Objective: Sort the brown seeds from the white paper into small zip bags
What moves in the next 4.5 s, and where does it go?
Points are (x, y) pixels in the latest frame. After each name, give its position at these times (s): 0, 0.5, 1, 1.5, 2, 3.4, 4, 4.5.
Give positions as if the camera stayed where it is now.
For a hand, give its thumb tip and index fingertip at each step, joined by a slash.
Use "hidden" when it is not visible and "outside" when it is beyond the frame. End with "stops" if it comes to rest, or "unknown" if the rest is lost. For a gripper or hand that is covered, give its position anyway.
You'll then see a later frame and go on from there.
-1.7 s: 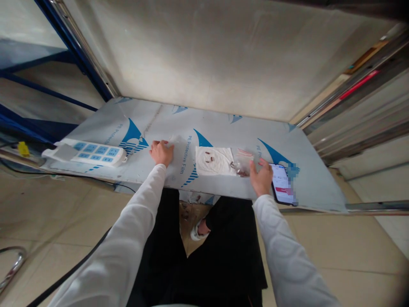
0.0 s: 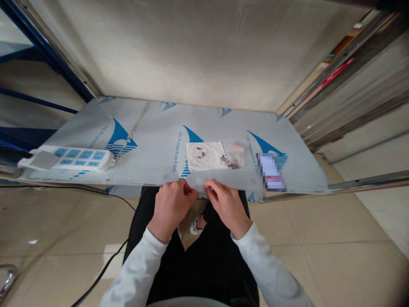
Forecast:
small clear zip bag: (201, 192) (206, 187) (180, 185) (175, 184) (174, 186) (187, 218) (185, 217) (194, 225)
brown seeds: (201, 153) (201, 153) (201, 153) (199, 149) (199, 148) (200, 198) hidden hidden
left hand: (193, 190)/(189, 193) (208, 198)/(209, 174) (192, 186)/(188, 177) (190, 185)/(186, 176) (188, 185)/(185, 177) (193, 193)/(194, 188) (185, 193)/(187, 193) (196, 198)/(195, 200)
right hand: (207, 191)/(200, 190) (200, 193)/(197, 186) (202, 153)/(201, 154) (198, 150)/(197, 147) (199, 148)/(195, 148) (206, 198)/(203, 200) (200, 199)/(199, 193) (206, 197)/(207, 198)

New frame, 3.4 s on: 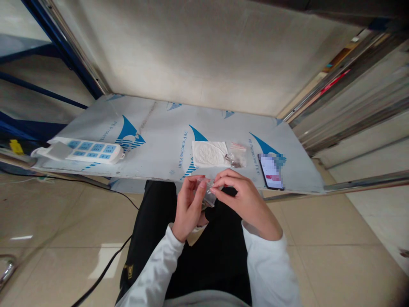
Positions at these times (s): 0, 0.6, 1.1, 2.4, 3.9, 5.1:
left hand: (204, 184)/(204, 179) (197, 182)/(198, 184) (206, 187)/(205, 190) (210, 189)/(210, 187) (207, 189)/(207, 188) (204, 187)/(209, 188)

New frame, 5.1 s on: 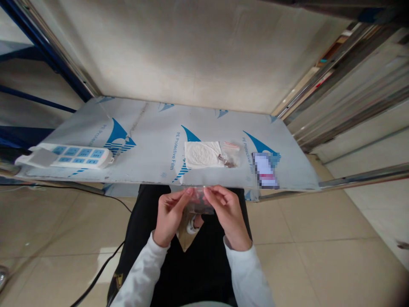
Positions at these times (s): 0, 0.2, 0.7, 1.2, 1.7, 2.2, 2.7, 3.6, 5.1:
small clear zip bag: (200, 200) (203, 196) (232, 150) hidden hidden hidden hidden hidden hidden
stack of zip bags with seeds: (229, 154) (229, 154) (229, 154) (231, 153) (232, 133) (152, 143) (154, 144) stops
small clear zip bag: hidden hidden hidden hidden hidden hidden hidden (166, 207) (222, 162)
left hand: (192, 191)/(198, 191) (196, 189)/(204, 189) (189, 182)/(191, 179) (182, 183)/(185, 179) (175, 183)/(179, 180) (144, 185)/(152, 182) (148, 171)/(150, 168) (176, 170)/(179, 171) (196, 162)/(195, 166)
right hand: (205, 192)/(203, 192) (210, 190)/(207, 192) (233, 146)/(239, 142) (230, 152)/(234, 151) (233, 133)/(234, 130) (159, 139)/(162, 136) (168, 137)/(170, 140) (178, 175)/(174, 176) (209, 170)/(210, 158)

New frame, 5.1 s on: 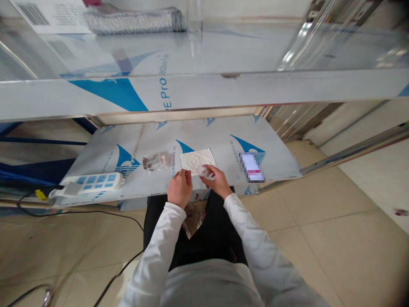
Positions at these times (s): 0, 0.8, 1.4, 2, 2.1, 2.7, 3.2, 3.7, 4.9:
small clear zip bag: (204, 172) (190, 159) (217, 153) (217, 153) (217, 153) (217, 153) (217, 153) (217, 153) hidden
small clear zip bag: hidden hidden (163, 162) (182, 186) (185, 190) (188, 199) (192, 197) (197, 181) (221, 147)
left hand: (189, 173)/(189, 176) (182, 191)/(183, 192) (168, 161)/(162, 162) (176, 173)/(175, 176) (186, 181)/(186, 183) (195, 209)/(195, 212) (189, 196)/(187, 200) (190, 183)/(188, 186) (169, 160)/(166, 159)
right hand: (201, 177)/(201, 166) (197, 160)/(196, 160) (215, 154)/(227, 144) (192, 185)/(189, 183) (188, 183)/(185, 184) (194, 204)/(192, 214) (200, 197)/(197, 192) (197, 189)/(196, 177) (218, 150)/(223, 141)

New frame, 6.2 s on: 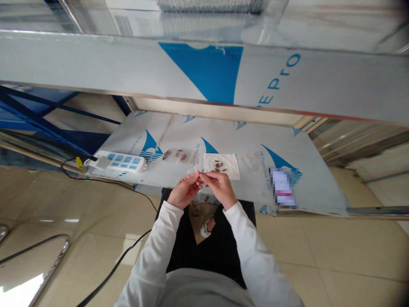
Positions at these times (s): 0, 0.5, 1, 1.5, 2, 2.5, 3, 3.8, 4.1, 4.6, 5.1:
small clear zip bag: (199, 183) (218, 200) (227, 197) (221, 164) (218, 163) (247, 158) (256, 164) hidden hidden hidden hidden
small clear zip bag: hidden hidden hidden hidden hidden (169, 155) (176, 156) (216, 200) (215, 201) (222, 202) (224, 170)
left hand: (200, 175)/(202, 178) (211, 196)/(210, 199) (221, 191)/(217, 194) (197, 189)/(193, 196) (186, 159)/(184, 157) (184, 157)/(182, 156) (178, 155)/(176, 155) (216, 197)/(216, 195) (216, 201)/(215, 202) (215, 198)/(216, 197) (194, 172)/(193, 174)
right hand: (201, 176)/(196, 177) (227, 194)/(225, 201) (222, 205)/(221, 188) (225, 168)/(223, 161) (219, 160)/(218, 162) (242, 161)/(248, 151) (272, 173)/(275, 167) (218, 203)/(212, 194) (218, 204)/(214, 210) (214, 221)/(217, 184) (220, 175)/(218, 166)

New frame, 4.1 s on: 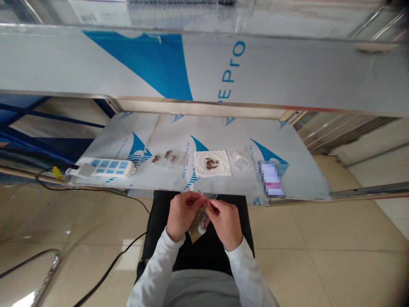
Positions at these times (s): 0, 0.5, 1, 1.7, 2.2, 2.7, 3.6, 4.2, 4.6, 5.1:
small clear zip bag: (204, 200) (210, 200) (213, 168) (210, 158) (240, 154) (243, 159) hidden hidden hidden hidden
small clear zip bag: hidden hidden hidden (159, 160) (163, 169) (209, 187) (215, 188) (211, 160) (209, 157) (239, 155)
left hand: (207, 199)/(206, 200) (204, 196)/(206, 195) (184, 172)/(183, 174) (169, 163)/(170, 164) (171, 166)/(169, 168) (214, 185)/(213, 184) (208, 184)/(206, 189) (183, 184)/(181, 193) (179, 185)/(177, 192) (183, 159)/(179, 157)
right hand: (208, 202)/(205, 208) (205, 219)/(206, 182) (211, 172)/(208, 164) (211, 156)/(210, 157) (239, 153)/(248, 145) (213, 187)/(209, 187) (209, 199)/(208, 177) (213, 160)/(211, 160) (210, 157)/(209, 159) (236, 159)/(243, 145)

